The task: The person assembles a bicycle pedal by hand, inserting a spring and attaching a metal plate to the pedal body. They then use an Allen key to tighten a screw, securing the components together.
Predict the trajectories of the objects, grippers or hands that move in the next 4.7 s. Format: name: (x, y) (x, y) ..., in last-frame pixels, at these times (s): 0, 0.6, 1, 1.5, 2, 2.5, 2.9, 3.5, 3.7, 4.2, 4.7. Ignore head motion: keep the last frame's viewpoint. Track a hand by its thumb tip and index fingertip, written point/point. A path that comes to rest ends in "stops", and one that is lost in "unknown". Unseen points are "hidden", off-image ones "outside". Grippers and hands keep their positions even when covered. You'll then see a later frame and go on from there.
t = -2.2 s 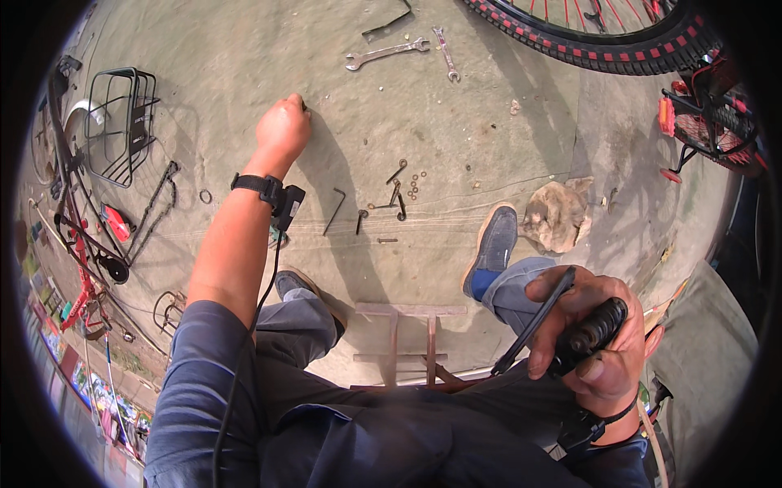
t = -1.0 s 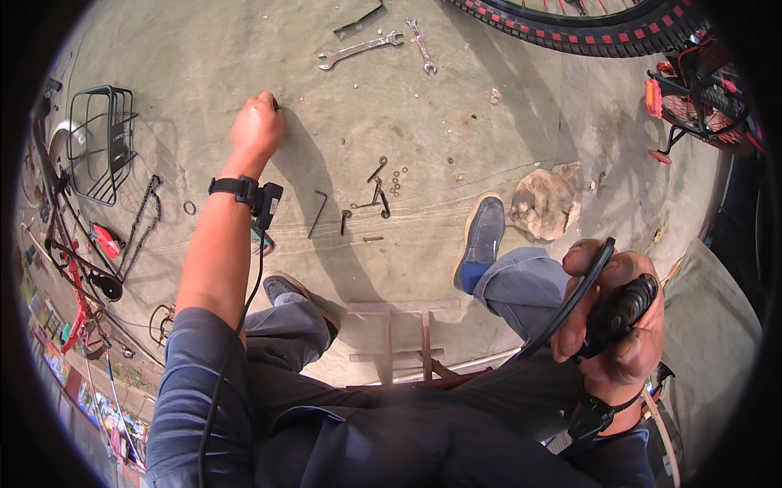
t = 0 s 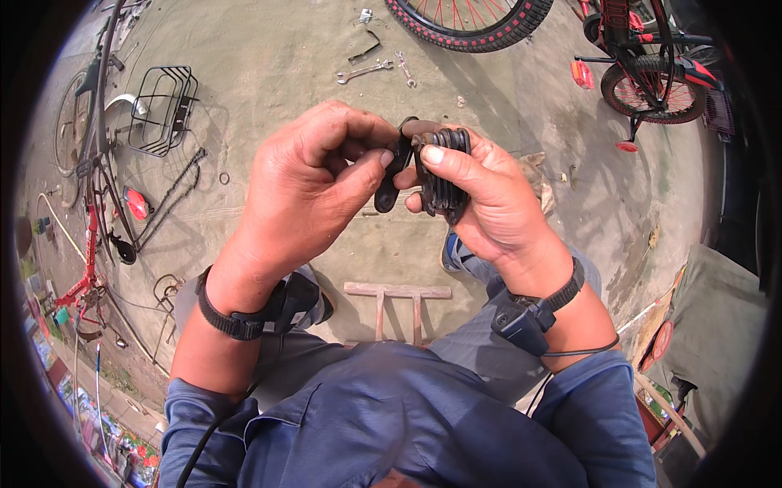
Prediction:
black folding multi-tool body (pedal-like stack of keys): (445, 177) (429, 192) (429, 198) (431, 206) (456, 191) (454, 193) (450, 198) (455, 180) (453, 177) (448, 171) (441, 175)
black oblong side plate: (392, 174) (378, 205) (377, 216) (380, 229) (402, 185) (395, 183) (386, 190) (366, 169) (361, 166) (365, 168) (391, 182)
small metal washer: (398, 149) (397, 163) (400, 167) hidden hidden hidden hidden hidden hidden hidden hidden
left hand: (377, 157)/(383, 140) (382, 173)/(387, 159) (384, 175)/(392, 161) (386, 181)/(400, 161) (381, 174)/(374, 171) (383, 190)/(401, 174) (369, 193)/(404, 177) (372, 192)/(378, 164) (372, 189)/(371, 159) (378, 190)/(353, 136) (407, 212)/(385, 147)
right hand: (436, 147)/(407, 131) (416, 160)/(391, 155) (417, 168)/(389, 165) (414, 176)/(388, 181) (453, 152)/(411, 146) (448, 167)/(396, 146) (444, 177)/(383, 152) (447, 136)/(423, 140) (449, 131)/(431, 137) (447, 122)/(429, 131) (436, 136)/(422, 139)

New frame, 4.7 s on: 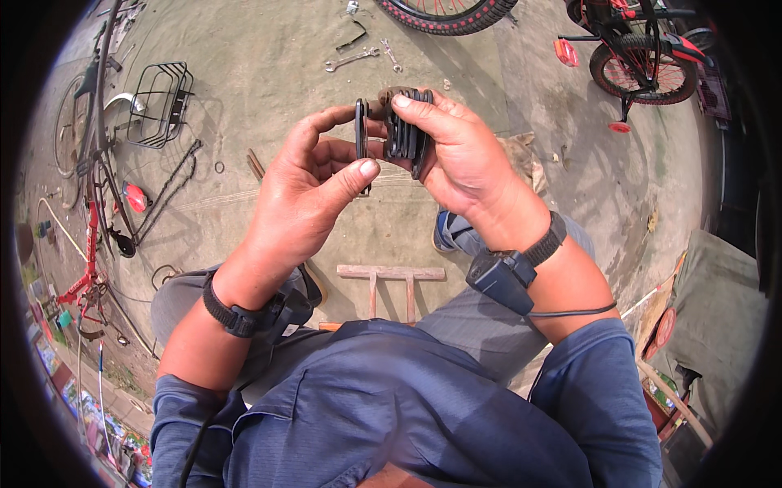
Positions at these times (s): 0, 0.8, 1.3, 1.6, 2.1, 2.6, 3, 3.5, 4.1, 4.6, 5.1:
black folding multi-tool body (pedal-like stack of keys): (409, 132) (400, 138) (400, 142) (398, 144) (401, 135) (412, 139) (416, 153) (412, 163) (354, 132) (369, 146) (362, 165)
black oblong side plate: (362, 140) (360, 138) (364, 141) (367, 142) (374, 129) (383, 138) (388, 161) (383, 174) (356, 150) (369, 170) (370, 191)
left hand: (376, 165)/(357, 110) (373, 163)/(355, 111) (376, 167)/(358, 115) (379, 172)/(363, 117) (379, 173)/(367, 119) (369, 158)/(383, 132) (369, 170)/(400, 150) (360, 179)/(395, 161) (351, 152)/(354, 137) (386, 186)/(362, 129) (375, 196)/(352, 138)
right hand: (402, 96)/(390, 100) (391, 109)/(374, 108) (387, 113)/(370, 112) (381, 118)/(369, 114) (372, 136)/(368, 110) (383, 157)/(373, 115) (393, 184)/(374, 140) (404, 195)/(369, 150) (397, 132)/(376, 100) (406, 157)/(385, 92) (412, 198)/(390, 103)

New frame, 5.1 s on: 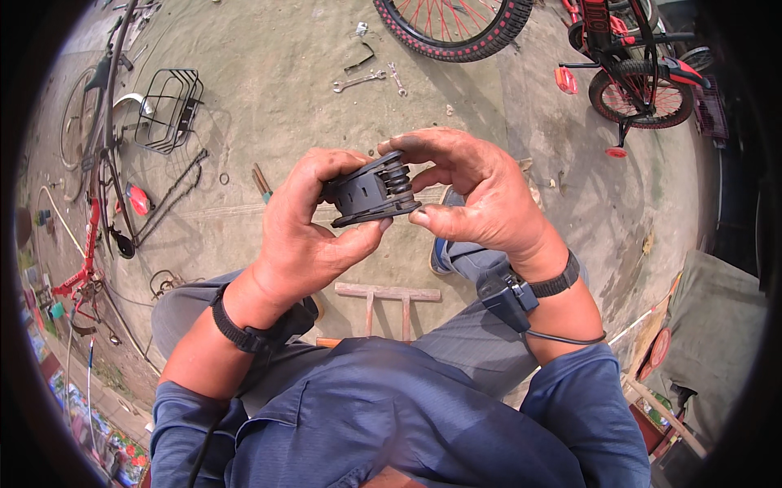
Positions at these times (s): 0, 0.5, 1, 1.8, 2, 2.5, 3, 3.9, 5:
black folding multi-tool body (pedal-like stack of keys): (370, 190) (376, 194) (365, 191) (364, 176) (370, 165) (371, 177) (374, 192) (404, 195) (388, 201)
black oblong side plate: (376, 215) (381, 211) (366, 214) (366, 196) (372, 185) (367, 196) (367, 206) (401, 211) (362, 196)
left hand: (380, 220)/(362, 164) (353, 206)/(366, 175) (364, 211)/(362, 161) (378, 225)/(358, 149) (375, 230)/(359, 149) (380, 224)/(372, 166) (386, 221)/(378, 172) (404, 204)/(402, 182) (348, 177)/(405, 184)
right hand: (416, 223)/(399, 134) (411, 217)/(401, 153) (410, 224)/(398, 150) (406, 182)/(392, 162) (413, 169)/(399, 162) (401, 179)/(396, 172) (391, 190)/(390, 181) (415, 199)/(415, 181) (426, 187)/(408, 172)

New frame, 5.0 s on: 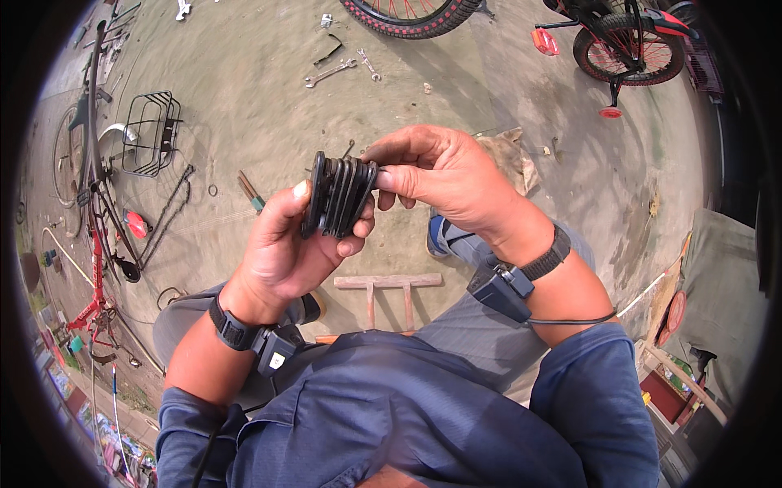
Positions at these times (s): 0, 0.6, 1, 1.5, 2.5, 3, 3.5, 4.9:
black folding multi-tool body (pedal-like stack of keys): (343, 195) (352, 174) (348, 175) (331, 221) (278, 187) (279, 166) (288, 170) (305, 183)
black oblong side plate: (315, 194) (341, 186) (348, 187) (329, 240) (282, 202) (284, 179) (297, 182) (321, 187)
small dark end screw: hidden hidden hidden hidden (403, 140) (402, 132) (315, 138) (321, 177)
left hand: (296, 178)/(363, 175) (336, 187)/(344, 159) (346, 193)/(340, 154) (336, 237)/(332, 197) (284, 192)/(278, 175) (285, 168)/(280, 157) (296, 164)/(292, 151) (323, 189)/(306, 166)
right hand: (380, 175)/(362, 161) (384, 153)/(360, 157) (373, 162)/(360, 164) (339, 225)/(335, 201) (420, 148)/(424, 143) (398, 137)/(399, 133) (320, 132)/(316, 130) (329, 181)/(328, 158)

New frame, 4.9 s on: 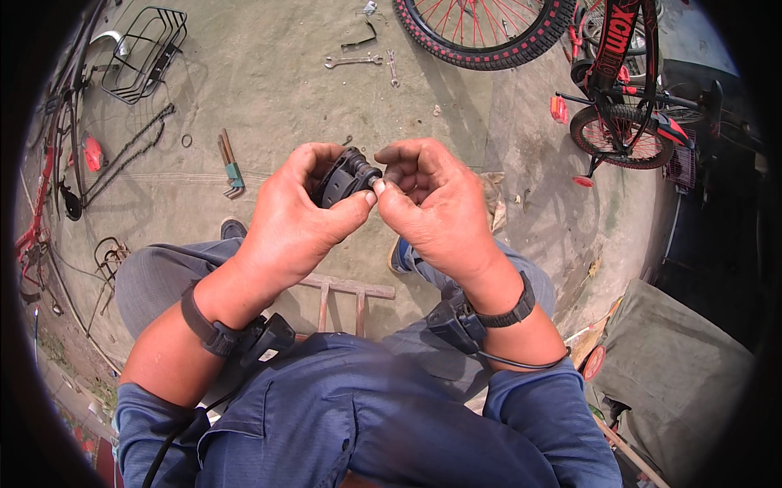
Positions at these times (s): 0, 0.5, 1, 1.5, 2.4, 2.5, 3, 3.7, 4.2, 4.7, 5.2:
black folding multi-tool body (pedal-like stack of keys): (343, 178) (344, 181) (347, 180) (349, 172) (370, 166) (369, 163) (374, 162) (396, 166) (400, 170) (558, 156) (579, 163)
black oblong side plate: (360, 189) (363, 191) (366, 190) (373, 182) (387, 173) (387, 170) (396, 157) (415, 163) (419, 165) (548, 169) (576, 182)
small dark end screw: (374, 182) (376, 181) (378, 179) (388, 173) hidden hidden hidden hidden hidden hidden hidden
left hand: (370, 194)/(344, 158) (372, 198)/(345, 158) (377, 201)/(349, 157) (374, 198)/(339, 136) (341, 179)/(336, 146) (344, 176)/(336, 144) (343, 171)/(340, 146) (357, 174)/(353, 160) (357, 174)/(347, 161) (276, 124)/(268, 125) (297, 129)/(291, 126)
right hand: (380, 188)/(382, 162) (377, 194)/(373, 162) (376, 192)/(376, 165) (392, 183)/(398, 158) (411, 163)/(405, 145) (409, 164)/(405, 141) (367, 193)/(397, 126) (373, 191)/(403, 128) (379, 193)/(407, 133) (553, 155)/(561, 124) (583, 166)/(575, 139)

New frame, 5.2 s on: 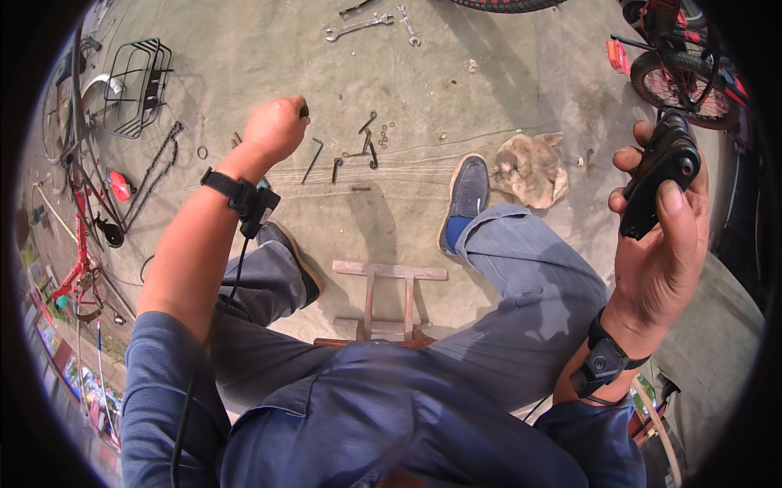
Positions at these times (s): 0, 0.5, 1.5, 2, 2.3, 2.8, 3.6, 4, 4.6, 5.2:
black folding multi-tool body (pedal-like stack of keys): (662, 165) (642, 139) (627, 106) (564, 125) (519, 142) (503, 105) (542, 103) (541, 103) (539, 107) (517, 118)
black oblong side plate: (656, 195) (642, 173) (632, 140) (587, 119) (548, 136) (537, 100) (586, 101) (585, 104) (584, 108) (565, 112)
L-shaped Allen key: (313, 160) (313, 160) (321, 144) (276, 101) (244, 320) (194, 331) (316, 325) (339, 358) (334, 423) (297, 479)
left hand: (306, 120)/(299, 117) (325, 130)/(321, 126) (308, 158)/(309, 152) (281, 77)/(284, 77) (260, 166)/(261, 144) (229, 206)/(240, 175) (273, 238)/(313, 189) (291, 252)/(336, 203) (288, 272)/(356, 237) (283, 279)/(348, 247)
right hand: (670, 178)/(654, 120) (650, 157)/(635, 103) (632, 115)/(618, 77) (543, 158)/(561, 52) (479, 183)/(522, 69) (455, 141)/(509, 39) (476, 136)/(566, 32) (482, 129)/(580, 27) (479, 132)/(579, 25) (458, 155)/(543, 33)

